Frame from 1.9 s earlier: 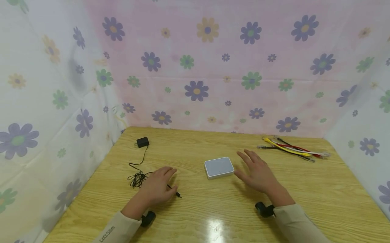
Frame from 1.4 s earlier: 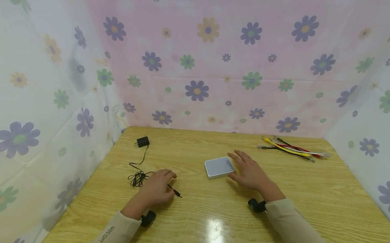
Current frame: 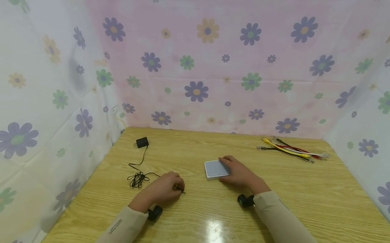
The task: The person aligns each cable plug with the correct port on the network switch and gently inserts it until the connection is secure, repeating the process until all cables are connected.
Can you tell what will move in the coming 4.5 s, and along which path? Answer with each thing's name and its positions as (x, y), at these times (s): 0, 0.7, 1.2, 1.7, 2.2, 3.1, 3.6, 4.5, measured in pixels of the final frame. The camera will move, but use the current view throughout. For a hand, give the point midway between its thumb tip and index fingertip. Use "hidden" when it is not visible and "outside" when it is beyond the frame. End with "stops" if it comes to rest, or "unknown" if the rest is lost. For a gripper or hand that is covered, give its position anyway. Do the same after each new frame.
black power adapter with cord: (138, 175) (142, 176) (144, 176) (145, 176) (148, 176) (153, 175) stops
left hand: (179, 191) (186, 184) (190, 180) (192, 178) (195, 176) (200, 175) stops

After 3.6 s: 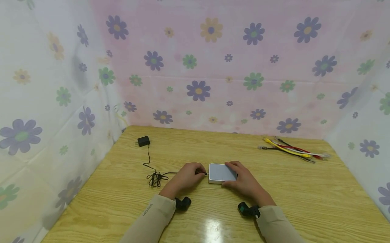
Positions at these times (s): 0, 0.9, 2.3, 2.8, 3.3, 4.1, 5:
white network switch: (222, 173) (222, 174) (222, 174) (222, 173) (221, 173) (221, 177) (214, 171)
black power adapter with cord: (155, 174) (156, 175) (158, 175) (158, 175) (161, 171) (174, 161) (183, 149)
left hand: (202, 174) (203, 175) (205, 176) (205, 174) (205, 171) (209, 169) (213, 171)

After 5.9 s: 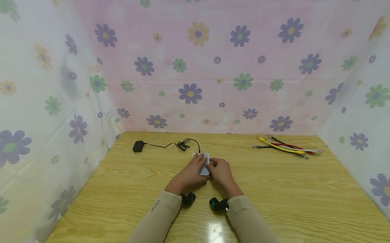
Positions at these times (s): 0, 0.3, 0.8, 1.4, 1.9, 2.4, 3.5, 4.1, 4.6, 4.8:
left hand: (205, 166) (201, 163) (199, 161) (198, 162) unknown
right hand: (203, 162) (200, 160) (197, 158) (200, 159) (211, 159) (225, 155) (245, 146) (250, 147) (255, 154) (254, 154)

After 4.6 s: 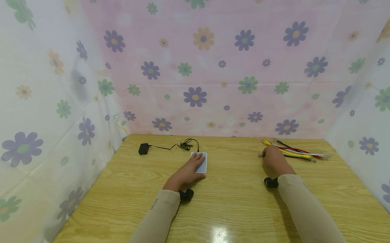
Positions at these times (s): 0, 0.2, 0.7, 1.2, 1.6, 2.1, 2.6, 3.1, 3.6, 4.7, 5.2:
black ethernet cable: (288, 156) (288, 158) (284, 162) (279, 164) (273, 165) (267, 167) (259, 170) (252, 172) (245, 174) (238, 176) (237, 176)
right hand: (260, 157) (259, 157) (254, 158) (249, 159) (243, 160) (237, 162) (230, 164) (222, 166) (216, 168) (208, 170) (208, 171)

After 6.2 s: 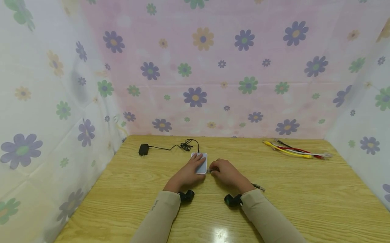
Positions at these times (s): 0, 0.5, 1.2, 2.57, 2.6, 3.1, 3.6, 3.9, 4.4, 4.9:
right hand: (206, 171) (205, 171) (205, 171) (214, 167) (214, 167) (220, 162) (228, 159) (232, 156) (240, 152) (247, 150)

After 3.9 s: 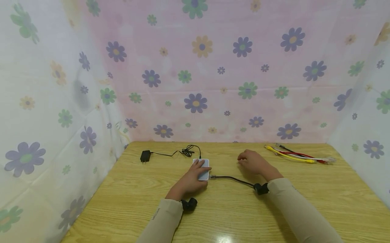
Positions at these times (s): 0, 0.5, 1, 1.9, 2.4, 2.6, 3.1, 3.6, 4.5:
yellow ethernet cable: (289, 158) (289, 158) (289, 158) (290, 158) (289, 160) (290, 163) (286, 164) (280, 168) (276, 170)
right hand: (234, 161) (242, 157) (248, 155) (257, 154) (258, 153) (258, 153) (264, 158) (259, 160) (251, 160)

